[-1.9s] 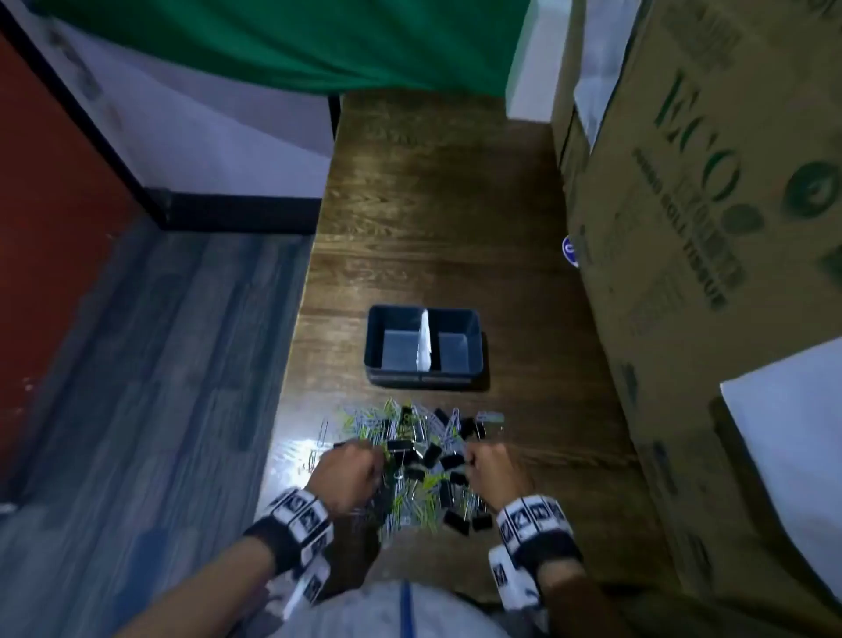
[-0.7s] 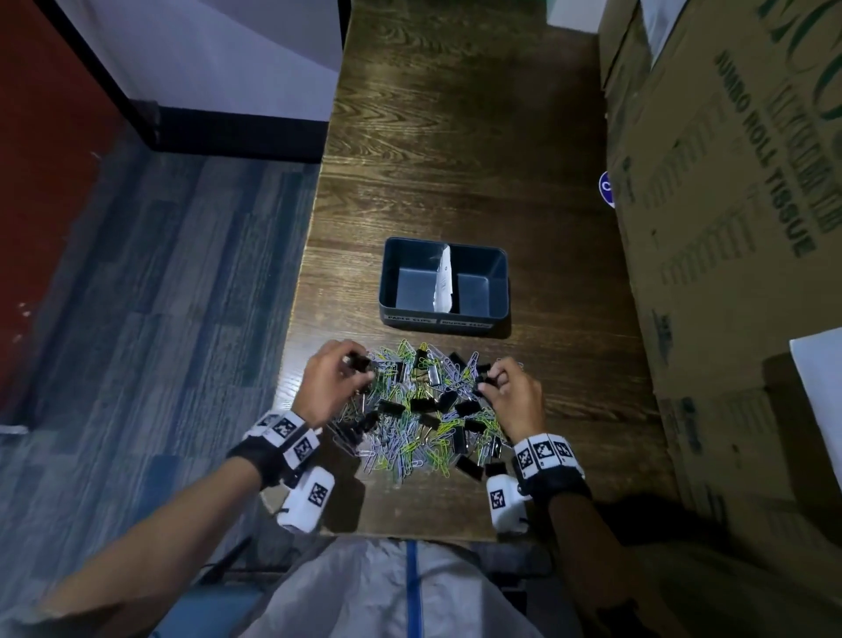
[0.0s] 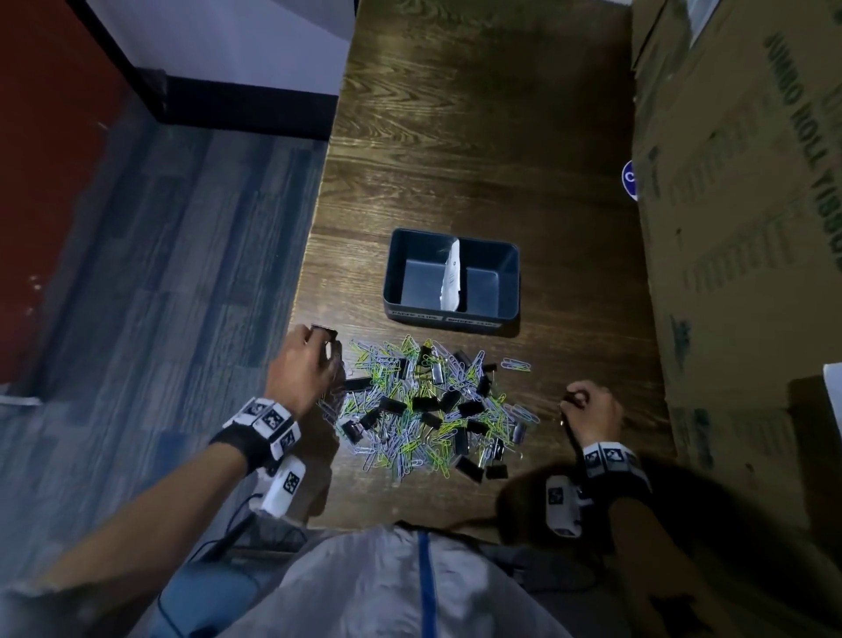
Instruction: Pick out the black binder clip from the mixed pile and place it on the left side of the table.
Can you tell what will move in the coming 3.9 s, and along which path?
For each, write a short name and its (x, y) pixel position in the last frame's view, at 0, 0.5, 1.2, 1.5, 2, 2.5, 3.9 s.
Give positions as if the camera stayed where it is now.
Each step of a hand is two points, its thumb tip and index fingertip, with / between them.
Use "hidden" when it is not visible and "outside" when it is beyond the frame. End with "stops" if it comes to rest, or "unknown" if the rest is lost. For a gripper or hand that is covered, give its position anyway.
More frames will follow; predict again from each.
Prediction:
black binder clip: (358, 384) (387, 385) (317, 359) (310, 366) stops
black binder clip: hidden hidden hidden hidden hidden (427, 353) (329, 365)
black binder clip: hidden (486, 373) (529, 364) (581, 386) (584, 394) stops
black binder clip: hidden hidden (479, 386) (479, 386) (479, 386) (482, 377) (581, 388)
left hand: (338, 361)/(328, 341) (392, 400)/(387, 376) (331, 369)/(320, 352) (319, 378)/(304, 357) (372, 421)/(368, 397) (420, 386)/(426, 352) (323, 370)/(335, 362)
right hand: (566, 407)/(568, 394) (490, 388)/(481, 356) (522, 371)/(519, 360) (579, 390)/(575, 379) (502, 406)/(511, 393) (474, 393)/(484, 365) (581, 395)/(579, 383)

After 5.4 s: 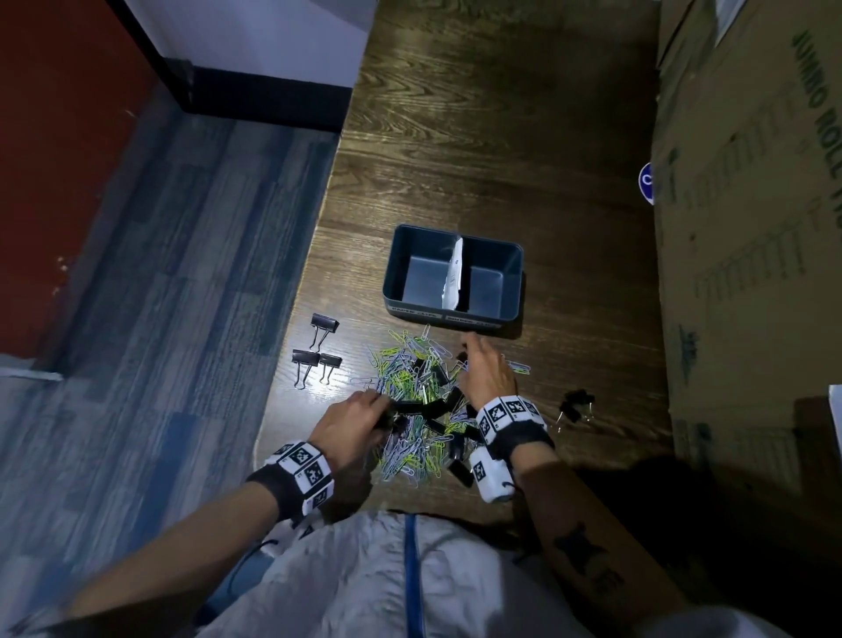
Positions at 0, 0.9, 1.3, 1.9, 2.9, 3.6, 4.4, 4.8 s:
black binder clip: (383, 420) (359, 398) (320, 392) hidden (309, 404) stops
black binder clip: hidden (382, 393) (371, 399) (371, 399) (377, 388) (356, 311) (354, 318) (354, 318)
black binder clip: (463, 355) (492, 364) (572, 368) (571, 402) (579, 402) stops
black binder clip: hidden hidden (480, 411) (480, 411) (493, 413) (484, 406) (488, 394) (469, 394)
left hand: (386, 428)/(391, 404) (373, 406)/(372, 398) (329, 403)/(328, 389) (329, 413)/(330, 399) (384, 400)/(384, 380) (356, 322)/(357, 306) (443, 410)/(448, 370) (463, 396)/(460, 396)
right hand: (473, 374)/(461, 347) (473, 368)/(484, 360) (566, 369)/(568, 357) (564, 403)/(567, 399) (478, 428)/(488, 413) (474, 419)/(474, 397) (485, 404)/(493, 392) (472, 407)/(480, 400)

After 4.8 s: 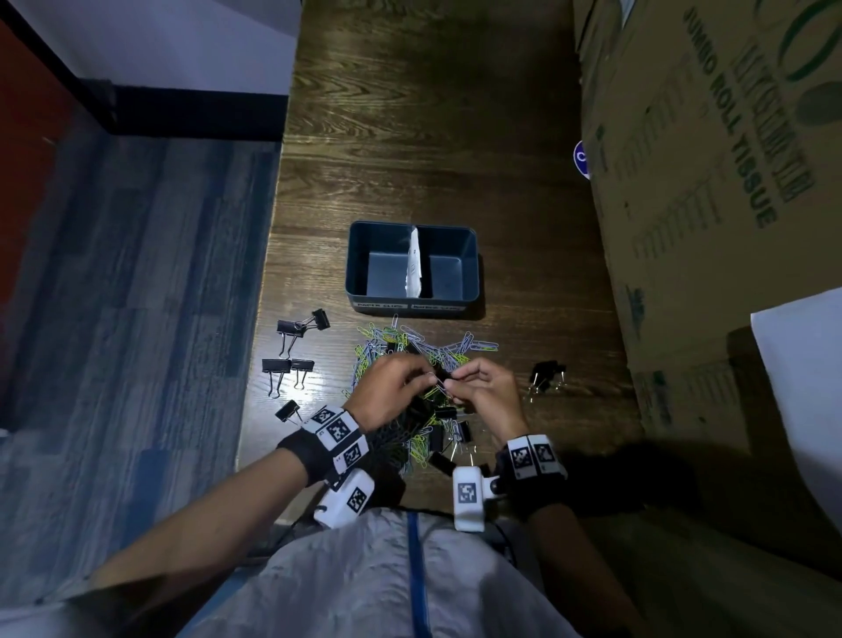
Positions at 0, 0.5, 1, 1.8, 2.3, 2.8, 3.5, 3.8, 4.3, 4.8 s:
black binder clip: hidden hidden (414, 352) (418, 351) (416, 355) (323, 333) (334, 357) stops
black binder clip: (392, 393) (392, 393) (392, 393) (392, 393) (392, 393) (392, 393) (396, 394) (399, 400) (341, 355) (309, 369)
black binder clip: (442, 375) (435, 376) (474, 362) (518, 383) stops
black binder clip: hidden hidden hidden hidden (452, 385) (444, 386) (464, 357) (507, 349) (518, 377) (509, 372)
left hand: (437, 377)/(434, 379) (425, 376)/(421, 382) (402, 379)/(401, 381) (420, 366)/(405, 334) (416, 364)/(412, 356) (325, 341)/(323, 331) (389, 414)/(392, 390) (397, 409)/(398, 391) (351, 367)/(341, 358) (306, 385)/(307, 361)
right hand: (446, 387)/(453, 379) (435, 376)/(443, 373) (479, 363)/(485, 358) (459, 406)/(454, 375) (447, 399)/(451, 377) (445, 397)/(451, 385) (473, 356)/(469, 368) (510, 351)/(510, 357) (518, 385)/(523, 381) (480, 405)/(481, 396)

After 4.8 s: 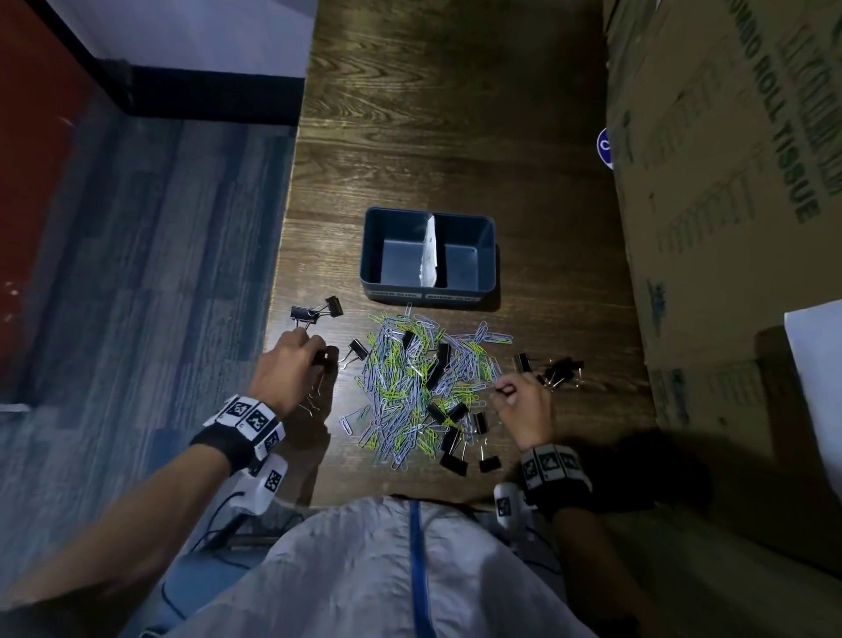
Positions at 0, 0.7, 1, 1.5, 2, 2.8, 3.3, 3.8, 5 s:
black binder clip: (407, 339) (405, 340) (408, 344) (412, 352) (371, 341) (313, 326) stops
black binder clip: (480, 422) (479, 418) (485, 415) (479, 400) (536, 364) hidden hidden hidden hidden
black binder clip: (454, 464) (454, 464) (454, 464) (454, 464) (454, 464) (472, 453) (498, 428) (528, 446) (535, 416)
left hand: (319, 372)/(320, 348) (388, 371)/(401, 332) (398, 359)/(417, 336) (413, 356)/(424, 356) (325, 325)/(340, 320) (418, 446)/(459, 423) (439, 436)/(466, 399) (489, 426)/(513, 389) (429, 396)/(431, 362)
right hand: (492, 397)/(494, 389) (475, 426)/(471, 413) (470, 417)/(479, 406) (468, 416)/(472, 399) (532, 374)/(531, 364) (458, 465)/(484, 453) (490, 456)/(492, 423) (514, 468)/(522, 453) (448, 376)/(442, 347)

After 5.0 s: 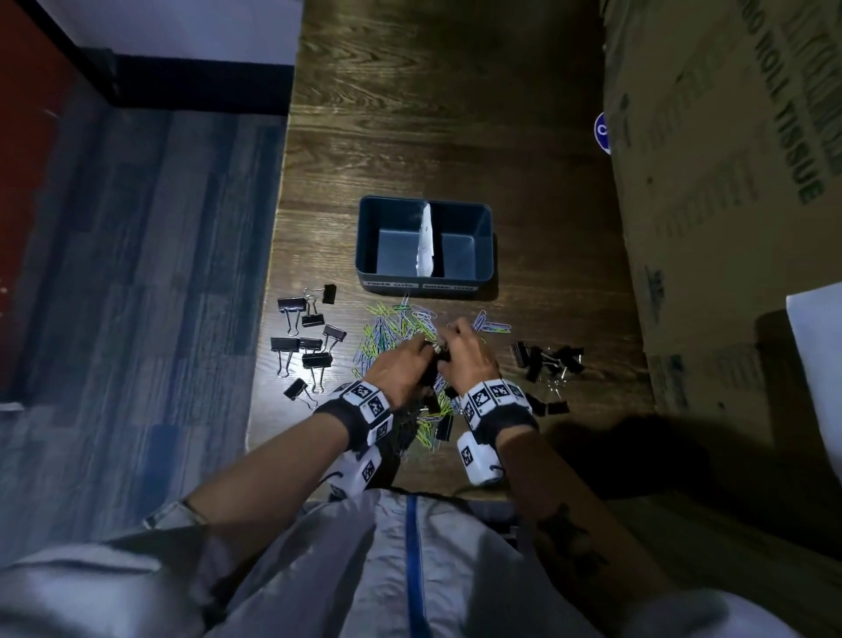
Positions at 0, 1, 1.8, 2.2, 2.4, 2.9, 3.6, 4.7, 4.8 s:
black binder clip: (429, 370) (323, 325) stops
black binder clip: (433, 403) (433, 403) (433, 403) (433, 403) (437, 402) (432, 387) (333, 333) hidden hidden
black binder clip: (442, 353) (444, 355) (531, 350) (538, 367) (536, 370) (536, 370) hidden hidden hidden
black binder clip: (445, 426) (445, 426) (445, 426) (445, 426) (445, 426) (449, 424) (459, 393) (448, 368) (454, 367)
left hand: (427, 387)/(429, 352) (334, 337)/(315, 315) (362, 414)/(373, 385) (399, 413)/(416, 379) (429, 413)/(437, 385) (433, 404)/(436, 376) (332, 372)/(334, 346) (400, 351)/(406, 362) (384, 338)/(391, 348)
right hand: (447, 366)/(440, 338) (438, 372)/(440, 341) (520, 356)/(524, 345) (525, 377)/(533, 364) (464, 407)/(465, 393) (443, 441)/(444, 415) (452, 415)/(447, 382) (435, 390)/(438, 357) (444, 390)/(447, 359)

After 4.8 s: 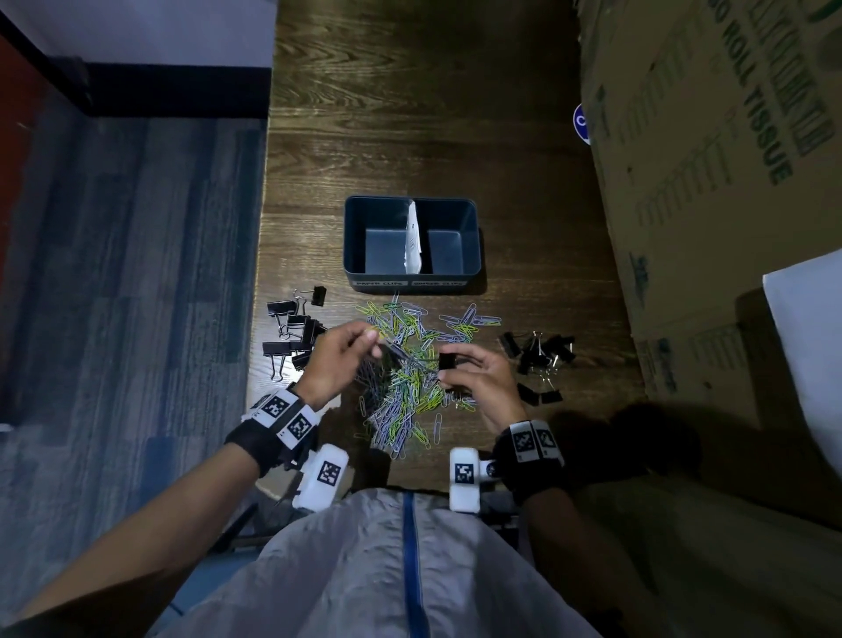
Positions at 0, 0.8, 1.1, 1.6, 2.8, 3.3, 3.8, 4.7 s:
black binder clip: (447, 362) (455, 358) (462, 334) (483, 311) (476, 305) (463, 295) (462, 307) (475, 308)
left hand: (376, 337)/(384, 346) (379, 355)/(383, 361) (421, 360)/(432, 337) (419, 317)/(427, 303) (415, 324)/(414, 312) (405, 328)/(407, 320) (395, 310)/(400, 306) (396, 307)/(403, 304)
right hand: (438, 385)/(439, 355) (448, 380)/(447, 352) (455, 352)/(454, 325) (477, 316)/(478, 291) (470, 310)/(472, 286) (458, 303)/(457, 274) (460, 300)/(448, 284) (450, 302)/(445, 304)

